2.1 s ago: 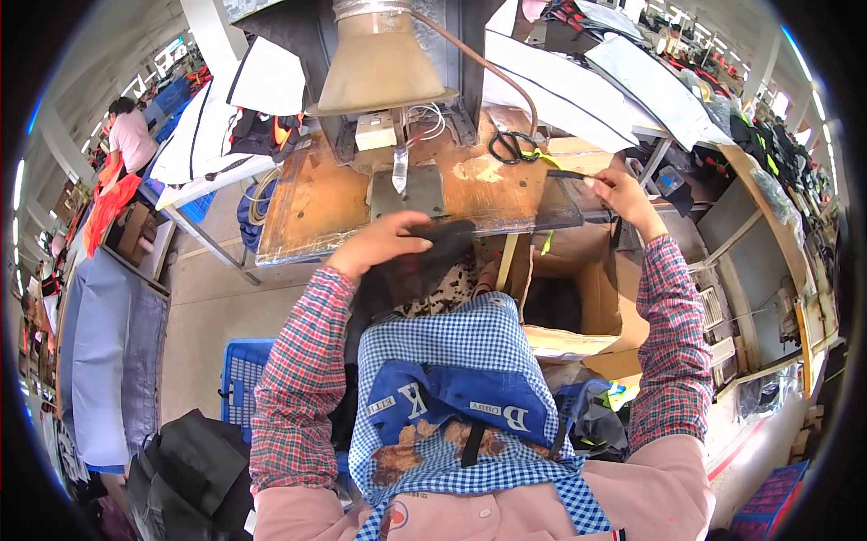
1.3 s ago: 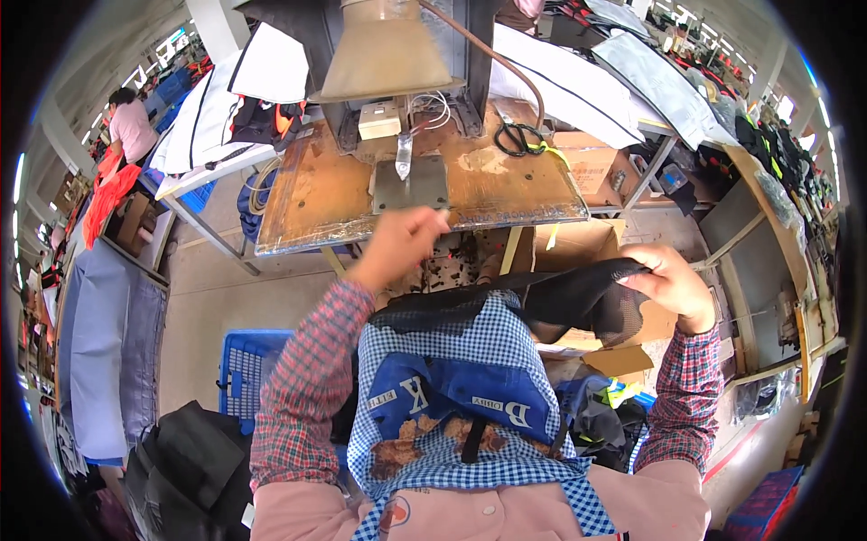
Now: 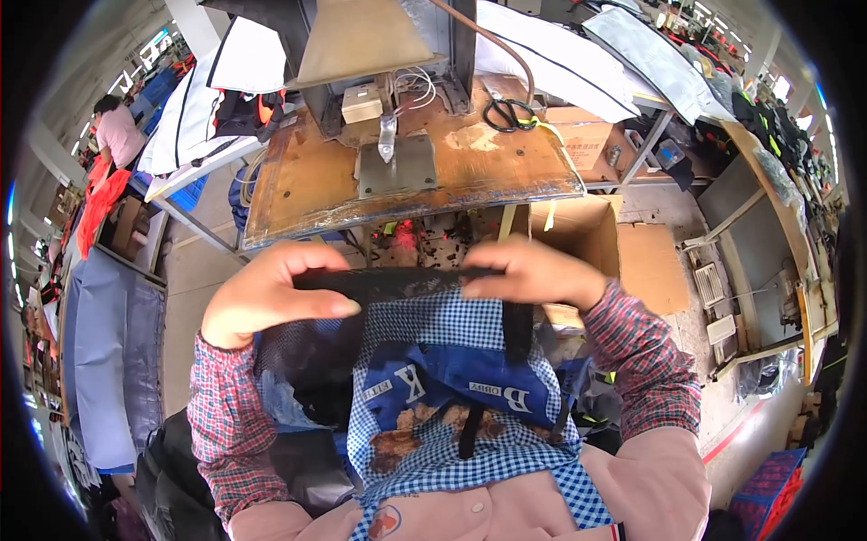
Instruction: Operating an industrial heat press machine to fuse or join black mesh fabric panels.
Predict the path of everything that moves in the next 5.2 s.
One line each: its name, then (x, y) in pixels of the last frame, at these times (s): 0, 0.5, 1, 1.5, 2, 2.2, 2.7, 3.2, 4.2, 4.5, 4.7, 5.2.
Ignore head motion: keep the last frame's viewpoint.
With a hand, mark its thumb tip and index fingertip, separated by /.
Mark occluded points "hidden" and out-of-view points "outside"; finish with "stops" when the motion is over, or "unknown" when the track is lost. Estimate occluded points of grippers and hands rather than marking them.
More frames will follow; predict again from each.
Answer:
black mesh panel: (494, 300) (501, 233) (472, 184) (478, 183) (489, 190) (588, 209) hidden hidden hidden hidden hidden hidden
black mesh panel: (332, 318) (333, 244) (333, 199) (333, 196) (306, 221) (322, 271) (596, 255) (500, 362) (459, 217) stops
left hand: (356, 312)/(354, 295) (315, 208)/(316, 206) (329, 167)/(330, 161) (329, 165)/(331, 157) (295, 205)/(295, 199) (326, 247)/(326, 246) (467, 327)/(462, 318) (402, 289)/(397, 245) (266, 201)/(266, 208) (270, 192)/(268, 196) stops
right hand: (472, 305)/(466, 291) (436, 185)/(445, 186) (429, 152)/(441, 148) (429, 149)/(442, 146) (457, 168)/(464, 167) (553, 158)/(561, 141) (642, 186)/(630, 167) (487, 347)/(498, 345) (434, 177)/(453, 181) stops

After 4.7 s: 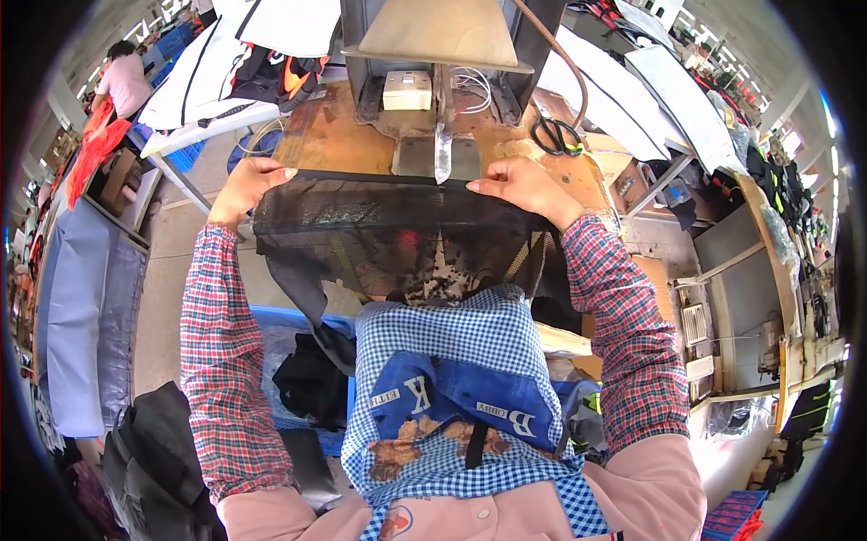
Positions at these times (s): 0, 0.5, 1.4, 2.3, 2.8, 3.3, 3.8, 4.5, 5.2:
black mesh panel: (494, 230) (495, 229) (490, 232) (485, 229) (483, 230) (483, 232) (610, 223) hidden hidden
black mesh panel: (345, 227) (343, 229) (339, 233) (328, 240) (331, 244) (335, 244) (352, 269) (438, 337) (585, 286)
left hand: (294, 172)/(287, 179) (294, 174)/(288, 179) (277, 185)/(272, 188) (269, 191)/(267, 194) (270, 194)/(267, 196) (275, 194)/(273, 197) (291, 261)/(288, 261) (401, 347)/(393, 343) (384, 284)/(386, 288)
right hand: (474, 186)/(492, 191) (473, 185)/(489, 192) (475, 180)/(486, 187) (464, 183)/(475, 189) (461, 181)/(476, 191) (463, 186)/(476, 191) (623, 173)/(625, 174) (434, 245)/(416, 247) (560, 232)/(560, 237)

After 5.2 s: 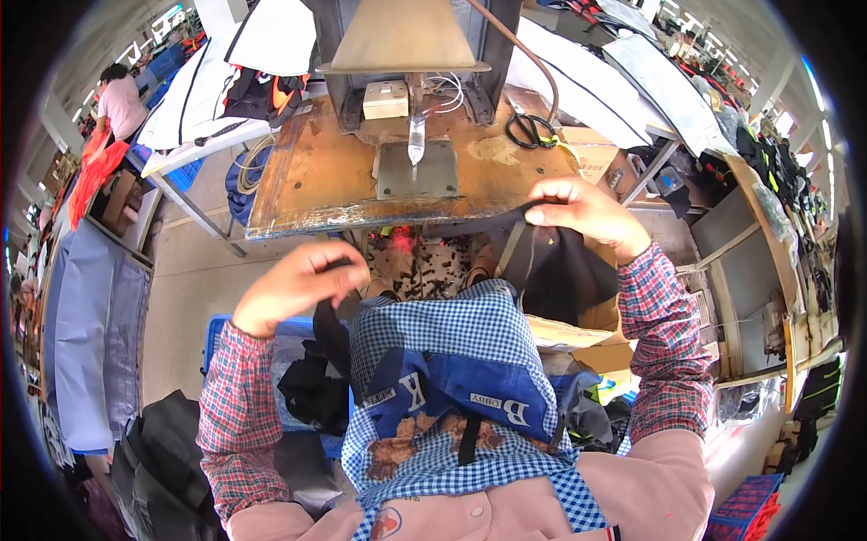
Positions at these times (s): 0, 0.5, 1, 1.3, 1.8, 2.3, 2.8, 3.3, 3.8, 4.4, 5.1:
black mesh panel: (558, 268) (476, 232) (473, 225) (474, 223) (467, 225) (575, 205) hidden hidden hidden hidden hidden
black mesh panel: (336, 325) (324, 270) (325, 269) (325, 268) (327, 269) (330, 275) (495, 340) (497, 342) (514, 250) (467, 189) (449, 185)
black mesh panel: hidden hidden hidden hidden hidden hidden hidden hidden (345, 278) (345, 229) (349, 225)
left hand: (362, 276)/(366, 280) (332, 193)/(331, 199) (330, 192)/(331, 199) (330, 192)/(332, 199) (329, 195)/(327, 204) (342, 228)/(340, 232) (537, 297)/(532, 274) (501, 336)/(472, 332) (308, 269)/(304, 264) (294, 189)/(304, 180) (297, 189)/(310, 181)
right hand: (528, 217)/(530, 223) (445, 184)/(456, 188) (441, 178)/(455, 183) (441, 181)/(454, 183) (439, 182)/(455, 184) (569, 171)/(582, 165) (600, 262)/(588, 277) (552, 321)/(550, 255) (493, 243)/(482, 237) (477, 193)/(450, 182) (475, 193)/(450, 182)

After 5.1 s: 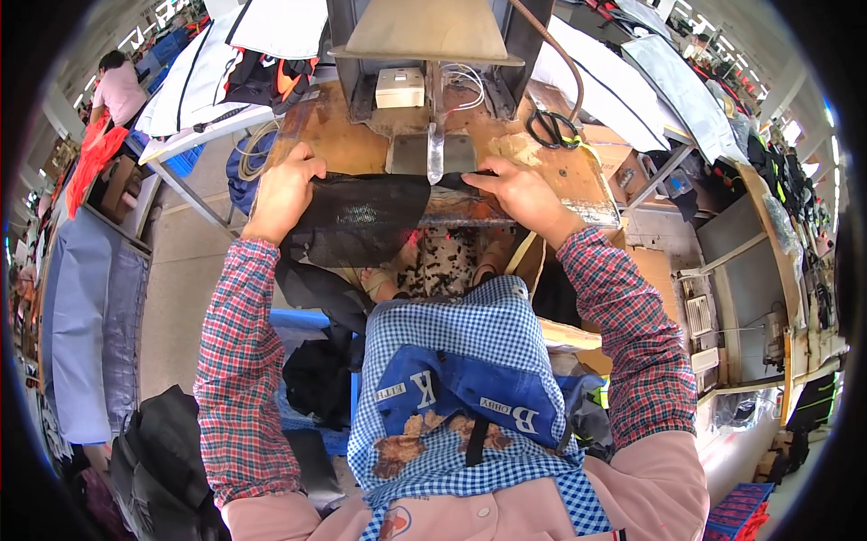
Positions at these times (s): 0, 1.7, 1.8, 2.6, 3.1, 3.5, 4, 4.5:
black mesh panel: (359, 220) (477, 393) (485, 383) (494, 409) (576, 310) (527, 250) (528, 233) (528, 234)
black mesh panel: hidden hidden hidden hidden (354, 331) (341, 242) (349, 230) (352, 230)
left hand: (303, 180)/(318, 173) (482, 347)/(509, 331) (497, 340)/(522, 322) (433, 354)/(434, 316) (318, 307)/(316, 307) (301, 201)/(295, 210) (313, 187)/(305, 187) (312, 186)/(306, 184)
right hand: (494, 192)/(468, 179) (540, 339)/(532, 283) (525, 353)/(522, 291) (522, 417)/(527, 415) (560, 280)/(557, 283) (474, 202)/(487, 209) (468, 182)/(480, 187) (468, 182)/(482, 187)

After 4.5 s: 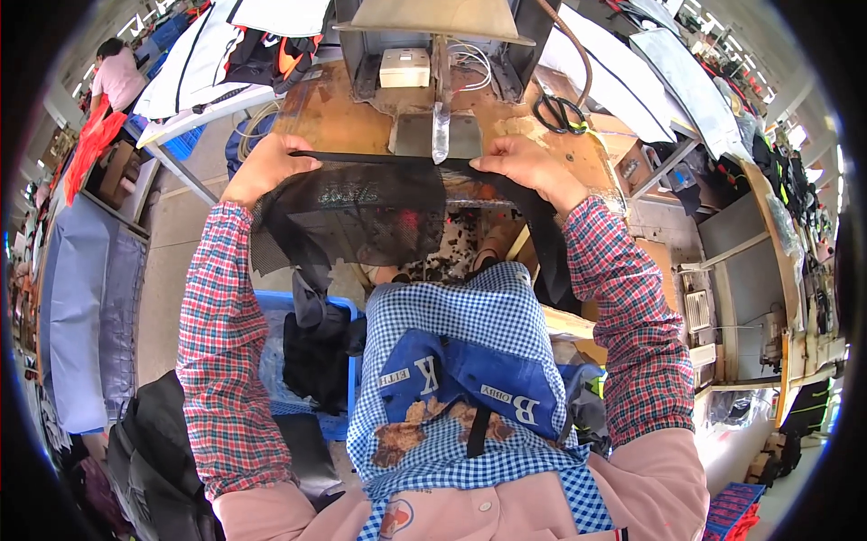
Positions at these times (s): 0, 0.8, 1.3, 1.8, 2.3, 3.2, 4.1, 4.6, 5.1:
black mesh panel: (535, 219) (538, 220) (537, 215) (532, 212) (531, 208) hidden (528, 211) (535, 210) (581, 216)
black mesh panel: (355, 210) (354, 209) (348, 209) (329, 217) (333, 215) (338, 216) (341, 217) (362, 232) (400, 240)
left hand: (315, 164)/(309, 162) (312, 169)/(305, 162) (305, 170)/(298, 162) (290, 182)/(285, 178) (293, 182)/(290, 179) (295, 183)/(293, 180) (300, 183)/(294, 180) (316, 204)/(316, 198) (350, 238)/(346, 228)
right hand: (475, 164)/(490, 170) (480, 162)/(486, 168) (483, 164)/(486, 168) (478, 162)/(481, 165) (474, 159)/(475, 159) unknown

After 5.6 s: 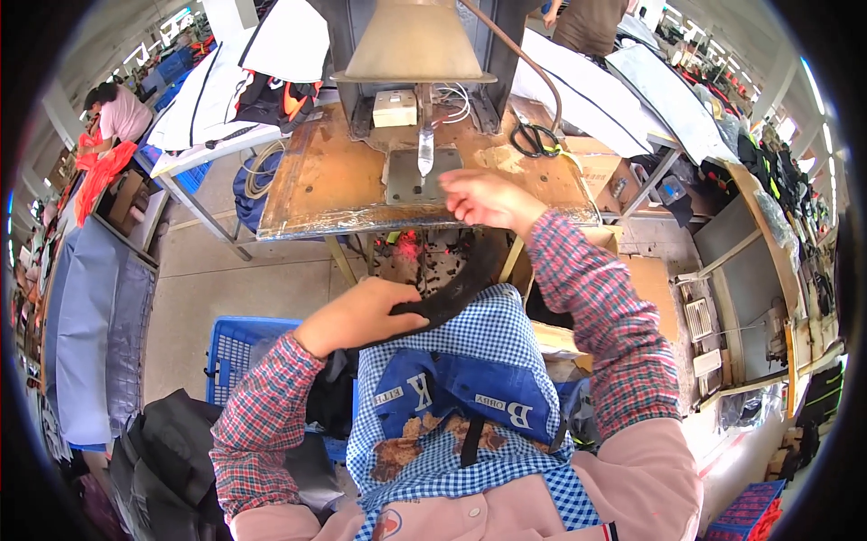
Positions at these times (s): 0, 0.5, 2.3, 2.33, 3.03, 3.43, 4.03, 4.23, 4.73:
black mesh panel: (454, 291) (490, 323) (483, 234) stops
left hand: (422, 323)/(417, 309) (411, 365)/(405, 353) (315, 205)/(307, 208) (316, 204)/(308, 207) (324, 202)/(320, 203) (323, 204)/(319, 203) stops
right hand: (446, 191)/(433, 189) (493, 320)/(493, 298) (476, 194)/(485, 194) (475, 193)/(484, 193) stops

